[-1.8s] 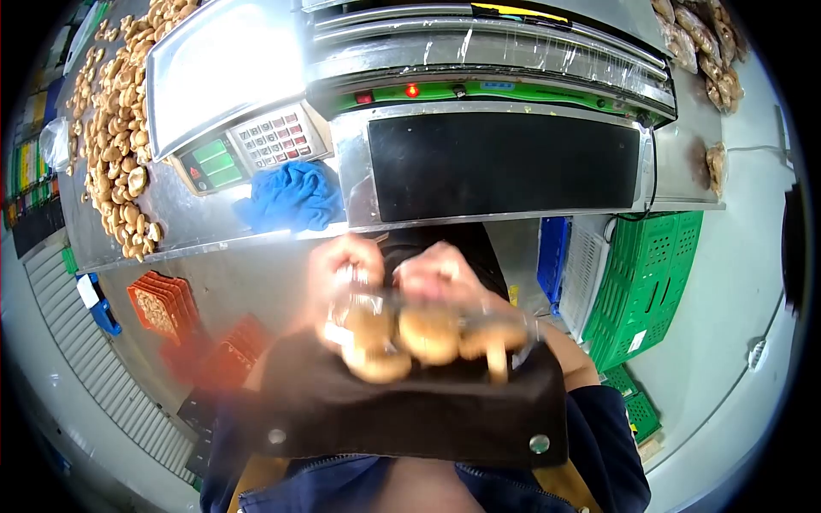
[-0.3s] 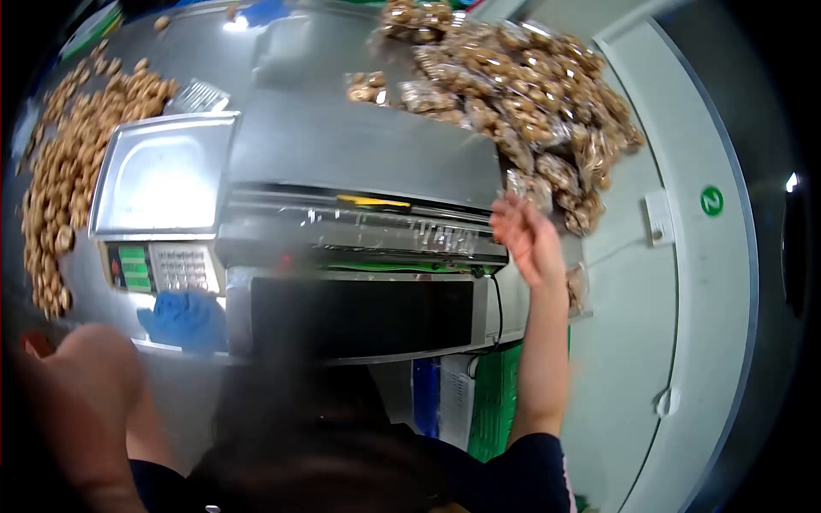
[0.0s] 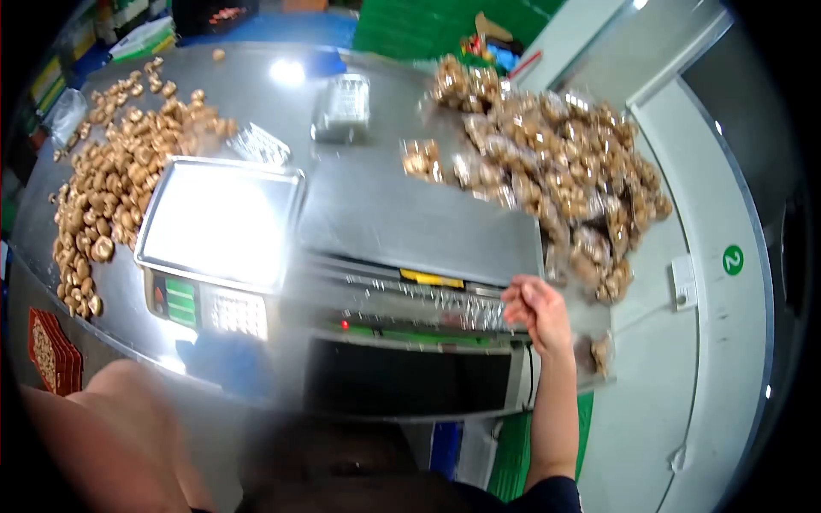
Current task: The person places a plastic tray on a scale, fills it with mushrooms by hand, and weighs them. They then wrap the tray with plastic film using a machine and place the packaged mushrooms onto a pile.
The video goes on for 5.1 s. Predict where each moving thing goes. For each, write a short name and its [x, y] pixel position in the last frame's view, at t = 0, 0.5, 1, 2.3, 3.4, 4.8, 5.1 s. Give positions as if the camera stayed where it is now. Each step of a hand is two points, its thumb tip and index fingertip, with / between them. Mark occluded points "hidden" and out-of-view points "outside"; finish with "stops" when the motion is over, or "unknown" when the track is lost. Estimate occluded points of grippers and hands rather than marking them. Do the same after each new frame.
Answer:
clear plastic mushroom tray: [259, 145] [259, 145] [259, 145] [259, 145] [247, 151] [144, 109] [168, 105]
left hand: outside [103, 377]/[59, 338] unknown
right hand: [525, 286]/[511, 281] [377, 236]/[367, 237] [204, 189]/[209, 187] [128, 164]/[160, 154] [240, 168]/[261, 131] [154, 160]/[158, 154] [176, 135]/[189, 105]

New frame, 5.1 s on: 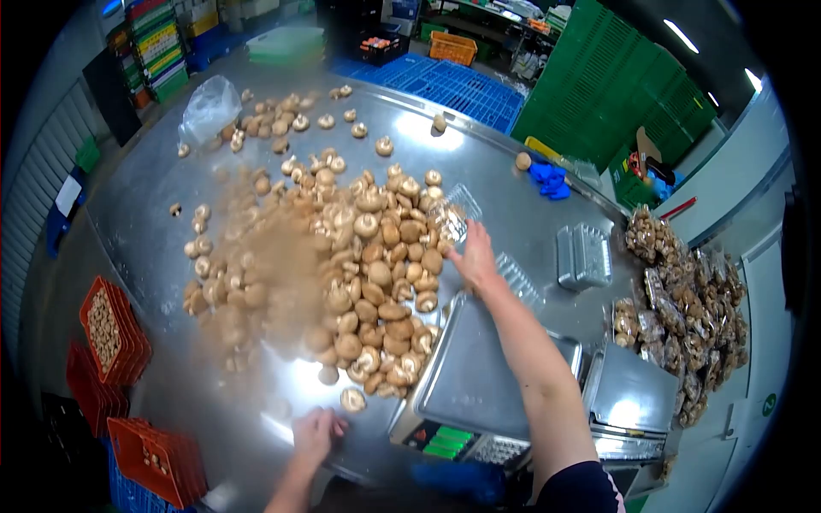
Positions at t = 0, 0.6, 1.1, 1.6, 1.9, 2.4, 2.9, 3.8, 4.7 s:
clear plastic mushroom tray: [455, 215] [495, 188] [352, 448] [327, 393] [335, 348] [332, 373] [407, 387] [509, 407] [500, 396]
left hand: [326, 410]/[335, 422] [344, 394]/[335, 379] [311, 456]/[317, 451] [301, 371]/[304, 366] [310, 334]/[314, 332] [291, 377]/[293, 366] [361, 404]/[361, 390] [460, 388]/[456, 364] [439, 393]/[443, 371]
right hand: [450, 251]/[471, 220] [502, 218]/[506, 206] [394, 456]/[392, 441] [367, 393]/[368, 384] [373, 351]/[370, 350] [370, 384]/[369, 372] [455, 410]/[466, 384] [555, 414]/[571, 396] [538, 417]/[547, 398]

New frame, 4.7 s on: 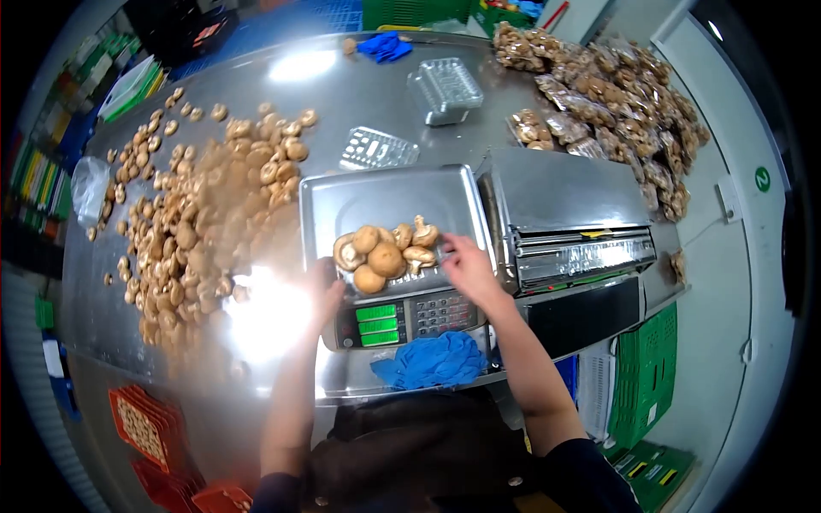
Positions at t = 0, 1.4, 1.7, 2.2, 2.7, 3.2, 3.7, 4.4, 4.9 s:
clear plastic mushroom tray: [387, 254] [610, 195] [610, 195] [610, 197] [625, 291] [610, 343] [644, 376] [641, 365] [709, 225]
sheet of plastic wrapping film: hidden [618, 250] [640, 256] [594, 196] [633, 288] [626, 334] [660, 365] [641, 365] [709, 225]
left hand: [330, 279]/[323, 258] [564, 257]/[585, 238] [577, 284]/[581, 277] [590, 205]/[570, 174] [585, 312]/[575, 303] [508, 357]/[501, 380] [577, 367]/[576, 369] [618, 362]/[616, 365] [593, 343]/[594, 344]
right hand: [448, 258]/[449, 234] [649, 242]/[643, 232] [667, 263]/[663, 258] [624, 191]/[620, 187] [633, 290]/[631, 288] [629, 323]/[629, 337] [584, 381]/[573, 384] [620, 347]/[609, 354] [677, 265]/[661, 261]

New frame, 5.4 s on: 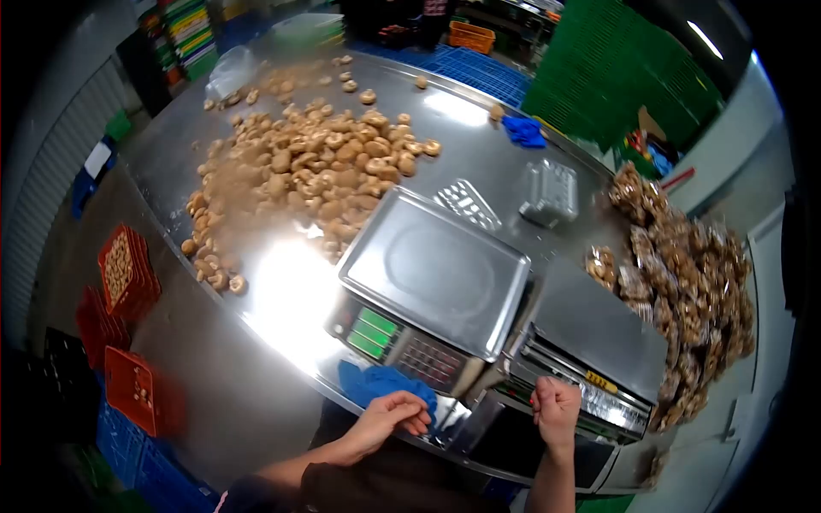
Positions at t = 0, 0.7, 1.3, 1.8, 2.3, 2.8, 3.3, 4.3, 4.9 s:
clear plastic mushroom tray: [467, 205] [467, 205] [459, 203] [458, 160] [268, 297] [286, 273] [293, 243] [413, 270] [411, 272]
left hand: [416, 405]/[425, 407] [217, 213]/[213, 214] [263, 253]/[242, 226] [270, 231]/[247, 211] [245, 265]/[246, 278] [258, 260]/[262, 258] [262, 235]/[265, 231] [359, 263]/[362, 241] [387, 252]/[391, 223]
right hand: [541, 377]/[535, 408] [455, 172]/[455, 177] [454, 219]/[466, 185] [444, 176]/[463, 139] [311, 263]/[282, 287] [310, 281]/[318, 275] [319, 258]/[326, 245] [447, 309]/[458, 289] [460, 270]/[481, 258]

